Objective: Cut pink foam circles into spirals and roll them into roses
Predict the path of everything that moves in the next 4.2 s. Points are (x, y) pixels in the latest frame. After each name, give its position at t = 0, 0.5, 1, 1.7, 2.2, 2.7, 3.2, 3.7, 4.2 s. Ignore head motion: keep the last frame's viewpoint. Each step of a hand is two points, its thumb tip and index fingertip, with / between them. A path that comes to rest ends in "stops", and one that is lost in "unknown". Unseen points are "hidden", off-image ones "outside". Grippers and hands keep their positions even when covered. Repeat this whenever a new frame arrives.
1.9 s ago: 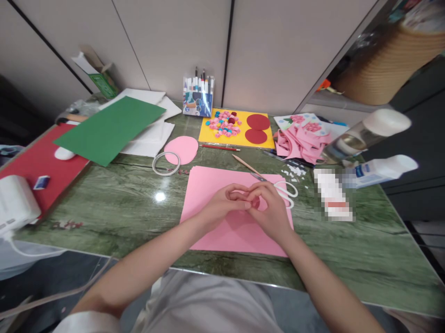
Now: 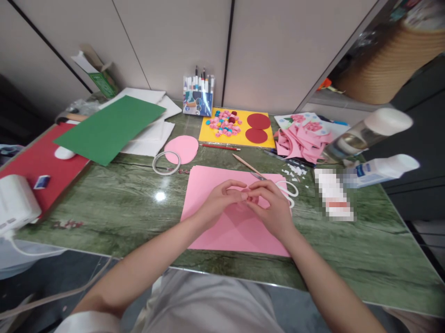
pink foam spiral rose: (247, 197) (248, 198) (249, 201) (248, 202) (252, 200) (246, 206) (248, 210) (255, 205) (247, 206)
left hand: (248, 195)/(247, 187) (252, 200)/(244, 184) (252, 202)/(245, 185) (250, 204)/(245, 186) (253, 202)/(246, 186) (251, 205)/(246, 187) (252, 212)/(251, 194) (256, 209)/(253, 190) (250, 206)/(248, 188)
right hand: (246, 199)/(245, 198) (245, 201)/(245, 199) (247, 200)/(245, 198) (247, 203)/(241, 198) (246, 200)/(248, 200) (246, 206)/(238, 200) (245, 209)/(242, 208) (245, 205)/(250, 207) (246, 206)/(237, 197)

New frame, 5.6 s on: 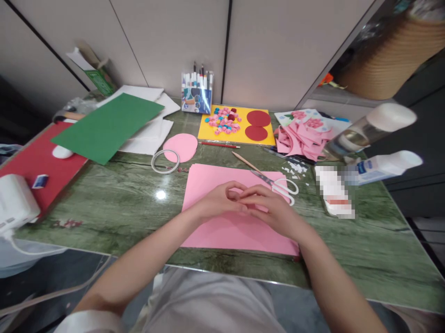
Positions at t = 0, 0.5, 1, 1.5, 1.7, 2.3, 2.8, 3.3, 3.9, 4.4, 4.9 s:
pink foam spiral rose: (245, 209) (251, 199) (245, 202) (246, 200) (248, 199) (243, 210) (247, 200) (244, 201) (246, 200) (246, 200) (245, 207)
left hand: (250, 210)/(250, 193) (251, 201)/(246, 186) (247, 202)/(246, 184) (248, 198)/(243, 183) (249, 200)/(245, 184) (248, 208)/(249, 188) (249, 199)/(246, 184) (246, 198)/(244, 184) (247, 199)/(244, 184) (246, 198)/(243, 183) (248, 210)/(251, 191)
right hand: (247, 209)/(237, 207) (246, 199)/(248, 200) (246, 203)/(239, 196) (245, 199)/(244, 198) (244, 199)/(245, 200) (246, 208)/(235, 204) (245, 199)/(244, 196) (246, 201)/(243, 196) (246, 198)/(242, 194) (245, 201)/(243, 195) (246, 207)/(238, 204)

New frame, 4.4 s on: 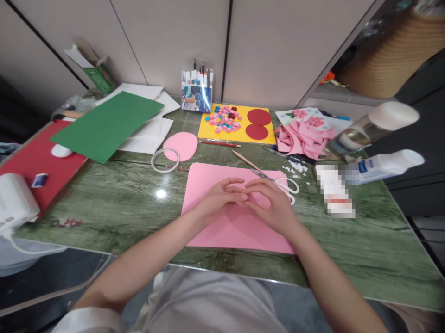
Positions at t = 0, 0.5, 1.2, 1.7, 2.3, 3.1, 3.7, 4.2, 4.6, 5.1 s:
pink foam spiral rose: (247, 199) (246, 206) (246, 198) (246, 202) (246, 201) (247, 198) (245, 210) (247, 201) (248, 199) (250, 198)
left hand: (247, 197)/(243, 182) (249, 209)/(251, 190) (246, 196)/(243, 181) (247, 202)/(246, 185) (249, 203)/(246, 185) (247, 199)/(244, 184) (248, 213)/(250, 195) (247, 204)/(246, 188) stops
right hand: (245, 200)/(243, 194) (247, 206)/(239, 203) (245, 201)/(243, 194) (247, 201)/(241, 196) (246, 203)/(242, 197) (247, 198)/(243, 195) (245, 212)/(239, 208) (247, 201)/(242, 200) (248, 200)/(245, 198) (247, 200)/(247, 199)

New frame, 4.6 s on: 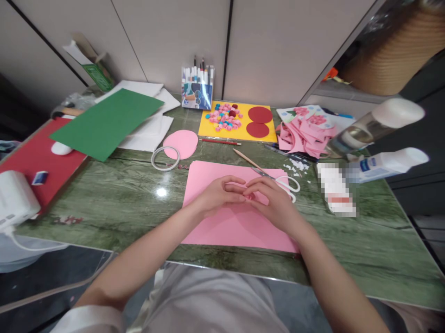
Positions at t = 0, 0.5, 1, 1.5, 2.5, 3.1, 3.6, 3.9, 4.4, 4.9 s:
pink foam spiral rose: (249, 197) (251, 196) (245, 205) (245, 205) (246, 201) (246, 204) (247, 196) (247, 194) stops
right hand: (249, 198)/(245, 196) (248, 198)/(248, 197) (246, 205)/(244, 204) (246, 204)/(241, 204) (251, 202)/(245, 195) (248, 204)/(243, 203) (257, 197)/(255, 196) (252, 197)/(252, 198) (252, 195)/(253, 196) (253, 195)/(250, 194)

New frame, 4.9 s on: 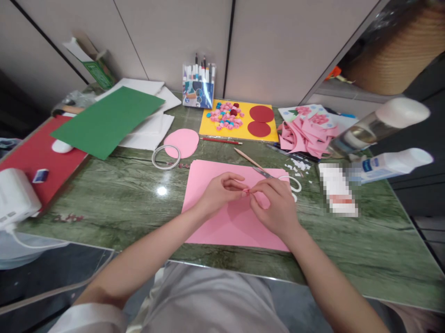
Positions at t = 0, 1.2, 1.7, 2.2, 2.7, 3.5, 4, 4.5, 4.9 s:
pink foam spiral rose: (248, 191) (250, 192) (248, 189) (247, 191) (245, 191) (247, 204) (242, 188) (249, 191) (252, 196)
left hand: (249, 195)/(243, 181) (250, 192)/(244, 182) (247, 191)/(242, 178) (248, 194)/(245, 181) (247, 193)/(242, 178) (249, 207)/(251, 191) (243, 186)/(237, 178) (249, 193)/(242, 182) (252, 202)/(249, 189)
right hand: (254, 195)/(252, 194) (253, 194)/(255, 196) (254, 192)/(254, 193) (254, 193)/(253, 195) (253, 196)/(247, 190) (250, 208)/(242, 202) (244, 195)/(248, 198) (253, 192)/(257, 198) (258, 196)/(259, 201)

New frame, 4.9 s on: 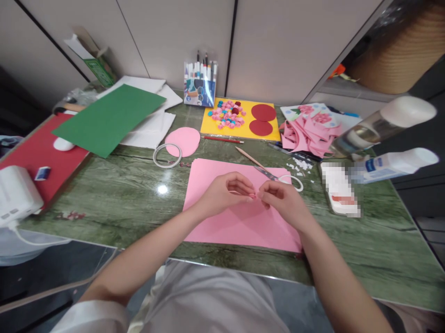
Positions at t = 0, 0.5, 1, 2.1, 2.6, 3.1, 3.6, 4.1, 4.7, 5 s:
left hand: (254, 201)/(250, 188) (253, 198)/(253, 191) (247, 195)/(256, 178) (242, 196)/(256, 169) (253, 196)/(246, 159) (242, 194)/(256, 169) (250, 196)/(246, 162) (249, 198)/(247, 171) (250, 197)/(247, 167) (251, 200)/(246, 173)
right hand: (260, 195)/(261, 200) (260, 193)/(260, 196) (254, 196)/(252, 192) (253, 195)/(253, 194) (257, 194)/(255, 189) (253, 193)/(251, 193) (257, 194)/(255, 191) (258, 195)/(255, 192) (260, 194)/(257, 194) (260, 197)/(259, 197)

